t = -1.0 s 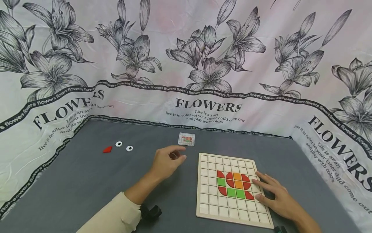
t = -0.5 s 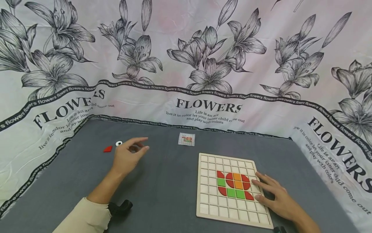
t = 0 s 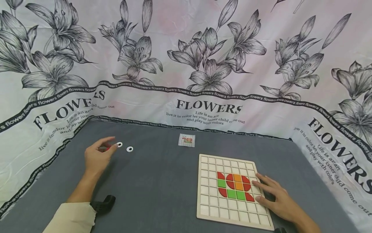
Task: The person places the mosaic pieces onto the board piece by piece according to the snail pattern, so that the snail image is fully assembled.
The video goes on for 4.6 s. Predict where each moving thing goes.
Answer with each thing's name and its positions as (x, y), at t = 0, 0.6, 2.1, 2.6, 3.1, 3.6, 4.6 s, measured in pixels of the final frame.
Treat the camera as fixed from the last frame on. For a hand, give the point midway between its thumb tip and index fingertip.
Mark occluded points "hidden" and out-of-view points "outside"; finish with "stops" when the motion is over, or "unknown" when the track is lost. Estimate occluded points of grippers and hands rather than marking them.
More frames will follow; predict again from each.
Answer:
red quarter-circle mosaic piece: (108, 150) (109, 150) (138, 147) (173, 150) (201, 160) (211, 169) (214, 174)
left hand: (120, 140) (112, 147) (144, 146) (179, 150) (206, 159) (218, 168) (217, 172)

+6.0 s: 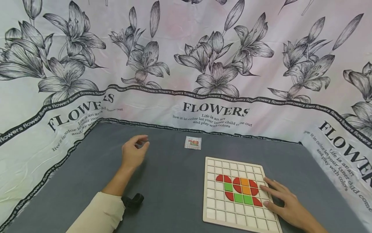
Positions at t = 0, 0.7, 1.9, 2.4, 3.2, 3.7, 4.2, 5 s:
white round eye piece: (138, 151) (138, 151) (142, 153) (159, 151) (200, 154) (218, 161) (227, 165) (227, 171)
left hand: (151, 139) (139, 149) (146, 150) (162, 149) (203, 152) (222, 158) (231, 164) (228, 166)

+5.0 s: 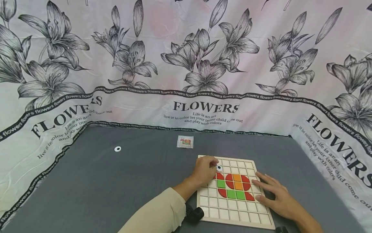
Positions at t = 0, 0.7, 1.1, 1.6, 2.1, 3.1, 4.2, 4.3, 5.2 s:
white round eye piece: (117, 149) (117, 149) (117, 149) (117, 149) (117, 148) (121, 150) (134, 150) (139, 149) (180, 152)
left hand: (220, 164) (204, 151) (174, 145) (140, 142) (119, 148) (120, 148) (139, 147) (143, 148) (185, 150)

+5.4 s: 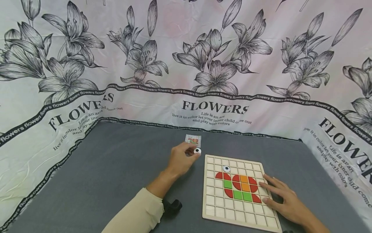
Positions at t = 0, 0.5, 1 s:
white round eye piece: (198, 151) (214, 154) (217, 165)
left hand: (202, 150) (218, 153) (221, 162)

